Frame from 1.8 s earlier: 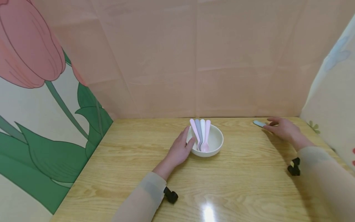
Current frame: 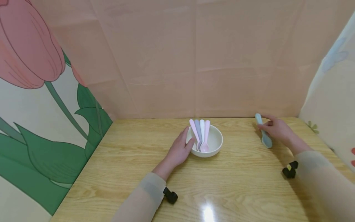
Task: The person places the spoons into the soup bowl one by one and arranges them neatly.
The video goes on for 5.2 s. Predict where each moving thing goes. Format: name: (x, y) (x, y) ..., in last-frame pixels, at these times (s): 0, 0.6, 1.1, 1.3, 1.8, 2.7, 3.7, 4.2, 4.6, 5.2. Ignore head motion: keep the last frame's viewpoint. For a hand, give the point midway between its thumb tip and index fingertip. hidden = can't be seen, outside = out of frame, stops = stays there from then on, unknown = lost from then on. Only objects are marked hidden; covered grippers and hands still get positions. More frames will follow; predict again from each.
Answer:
light blue plastic spoon: (263, 131) (254, 127) (245, 124) (243, 123) (236, 121) (220, 123) (212, 131) (211, 134) stops
right hand: (266, 120) (261, 113) (254, 110) (252, 109) (247, 107) (230, 108) (220, 116) (219, 119) (218, 120) (218, 122)

